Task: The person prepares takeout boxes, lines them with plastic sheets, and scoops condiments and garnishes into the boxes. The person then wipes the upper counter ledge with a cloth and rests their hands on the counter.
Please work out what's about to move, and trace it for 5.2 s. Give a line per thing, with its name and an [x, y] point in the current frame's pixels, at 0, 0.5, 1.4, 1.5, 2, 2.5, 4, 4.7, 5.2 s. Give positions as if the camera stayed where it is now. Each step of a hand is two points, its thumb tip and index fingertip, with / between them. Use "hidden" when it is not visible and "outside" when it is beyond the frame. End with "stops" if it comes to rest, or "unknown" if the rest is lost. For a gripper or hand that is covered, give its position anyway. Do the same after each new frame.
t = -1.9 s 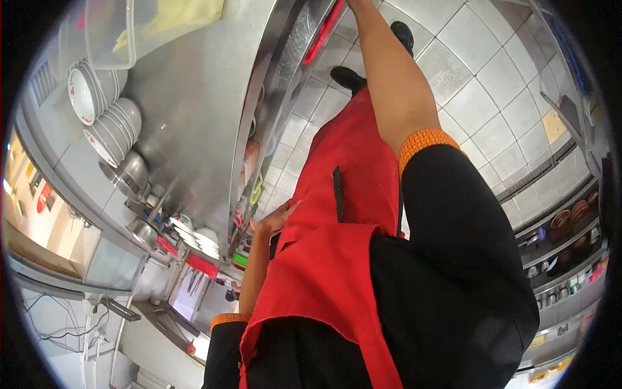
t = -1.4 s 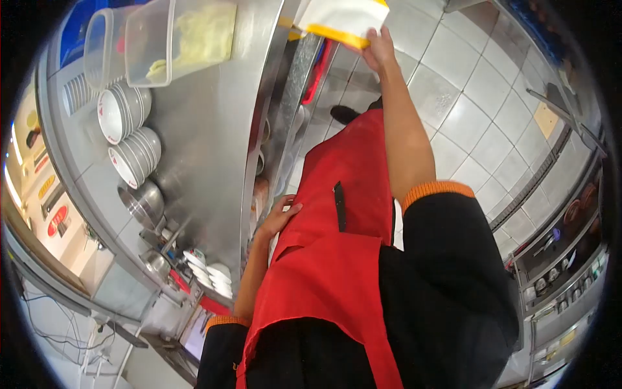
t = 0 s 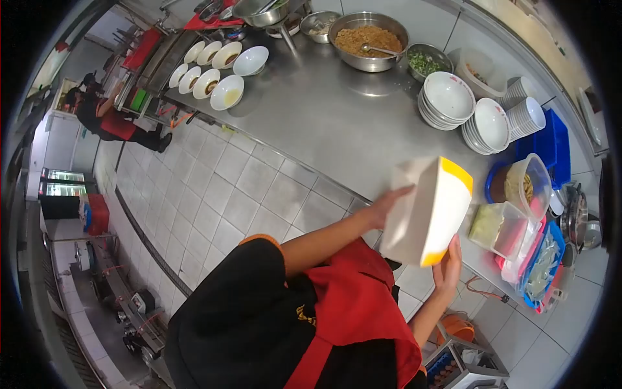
yellow and white takeout box: [426, 211] [382, 147] [369, 125] stops
bowl with yellow residue: hidden hidden hidden hidden hidden hidden [308, 133] [239, 149] [235, 137]
translucent white plastic bowl: [251, 60] [251, 60] [251, 60] [251, 60] [251, 60] [251, 60] [226, 48] [172, 136] [205, 169]
left hand: [412, 189]/[423, 197] [364, 162]/[365, 166] [300, 244]/[301, 242] [274, 244]/[275, 241] [213, 216]/[216, 216] [213, 187]/[217, 186] [213, 56]/[213, 53] [166, 150]/[166, 147] [196, 182]/[195, 180]
right hand: [456, 241]/[448, 231] [406, 295]/[404, 295] [363, 270]/[368, 266] [362, 252]/[367, 247] [374, 194]/[375, 191] [382, 191]/[384, 188] [276, 139]/[296, 122] [222, 147]/[232, 133] [214, 141]/[224, 127]

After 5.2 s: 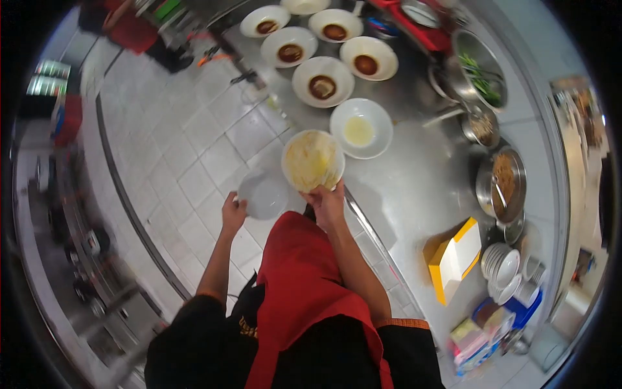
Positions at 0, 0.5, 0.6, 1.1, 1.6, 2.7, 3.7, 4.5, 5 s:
bowl with yellow residue: [313, 161] [344, 153] [350, 153] [384, 126] [378, 138] [346, 116] hidden hidden hidden
translucent white plastic bowl: [264, 193] [300, 189] [305, 189] [307, 171] [323, 153] hidden hidden hidden hidden
left hand: [244, 200]/[240, 193] [283, 197]/[278, 191] [292, 199]/[287, 193] [295, 183]/[290, 179] [314, 158]/[308, 152] [307, 235]/[307, 227] [272, 349]/[271, 341] [249, 383]/[254, 376] outside/[248, 388]
right hand: [313, 191]/[327, 169] [319, 190]/[329, 165] [320, 191]/[330, 166] [352, 164]/[360, 142] [350, 162]/[359, 146] [241, 306]/[247, 304] [180, 282]/[179, 275] [198, 369]/[198, 367] outside

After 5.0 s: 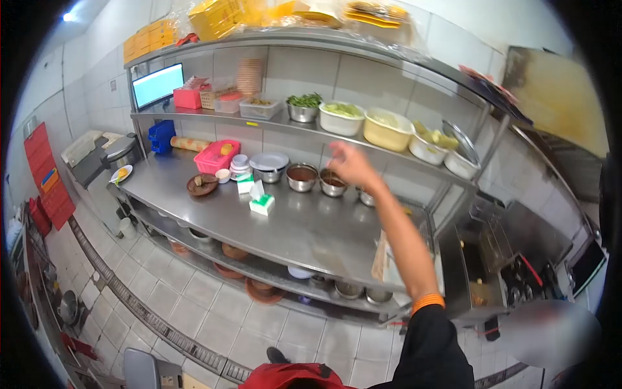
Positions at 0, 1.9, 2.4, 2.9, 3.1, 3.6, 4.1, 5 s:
yellow and white takeout box: hidden hidden [205, 212] [227, 346] [209, 381] outside hidden hidden

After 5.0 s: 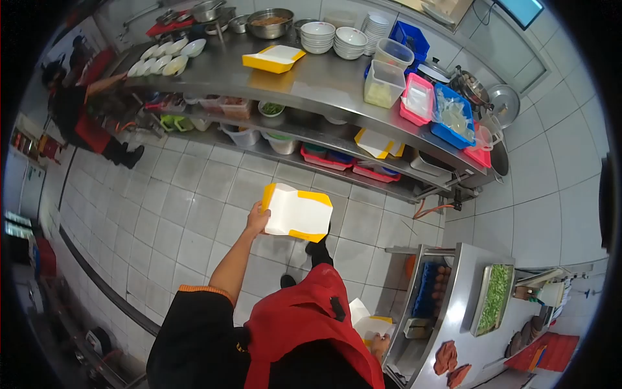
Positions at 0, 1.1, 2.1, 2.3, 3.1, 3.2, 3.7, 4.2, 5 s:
yellow and white takeout box: [274, 58] [274, 58] [277, 53] [263, 74] [256, 52] [256, 50] [262, 47] stops
yellow and white takeout box: [369, 326] [330, 70] [329, 67] [328, 83] [309, 67] [316, 56] stops
clear plastic sheet: hidden hidden hidden hidden hidden hidden [413, 133] [408, 53] [330, 46]
left hand: [268, 212]/[262, 201] [286, 121]/[283, 117] [281, 54]/[288, 48] [268, 88]/[278, 81] [273, 68]/[274, 54] [274, 65]/[276, 51] [275, 51]/[282, 38] [400, 31]/[407, 22] [317, 33]/[316, 37]
right hand: [379, 333]/[382, 332] [355, 55]/[356, 56] [331, 68]/[328, 58] [329, 87]/[324, 80] [317, 71]/[316, 60] [331, 58]/[333, 47] [436, 126]/[435, 133] [400, 37]/[400, 28] [353, 25]/[346, 18]

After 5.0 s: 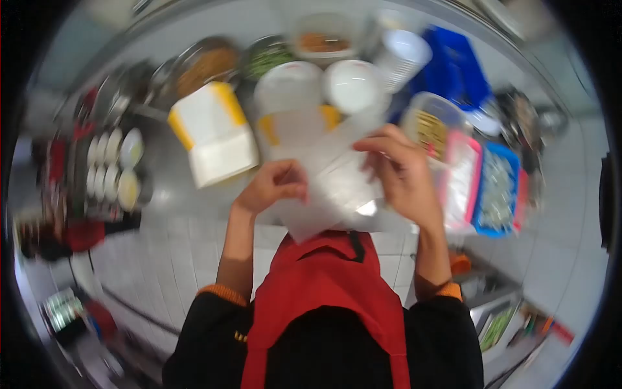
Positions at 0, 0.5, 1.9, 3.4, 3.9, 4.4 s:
clear plastic sheet: [328, 180] [219, 160] [230, 151] [225, 157] stops
left hand: [300, 191]/[299, 185] [181, 160]/[183, 159] [227, 137]/[203, 132] [476, 208]/[481, 202] [465, 193]/[463, 193] [471, 197]/[469, 194]
right hand: [376, 166]/[358, 150] [241, 162]/[233, 130] [479, 222]/[490, 217] [472, 213]/[474, 216] [477, 219]/[484, 209] [480, 225]/[489, 219]

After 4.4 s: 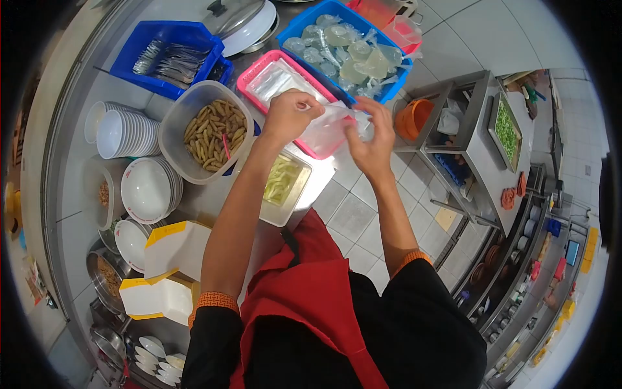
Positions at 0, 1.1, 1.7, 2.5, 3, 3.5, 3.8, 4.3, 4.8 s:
yellow and white takeout box: [178, 249] [178, 249] [178, 249] [178, 249] [178, 249] [178, 249] [178, 249] [187, 239] [184, 249]
clear plastic sheet: [335, 124] [170, 110] [127, 259] [200, 268] [203, 266] [198, 257] [199, 252] [203, 243] [202, 246]
left hand: [317, 110]/[314, 108] [92, 145]/[94, 144] [102, 274]/[99, 260] [190, 294]/[182, 293] [195, 289]/[189, 289] [194, 283]/[185, 287] [189, 286]/[176, 290] [209, 244]/[191, 239] [217, 243]/[188, 235]
right hand: [355, 124]/[356, 108] [307, 44]/[308, 42] [164, 243]/[165, 237] [195, 246]/[185, 223] [201, 238]/[198, 232] [198, 225]/[191, 217] [198, 226]/[190, 217] [204, 226]/[193, 220] [316, 92]/[316, 67]

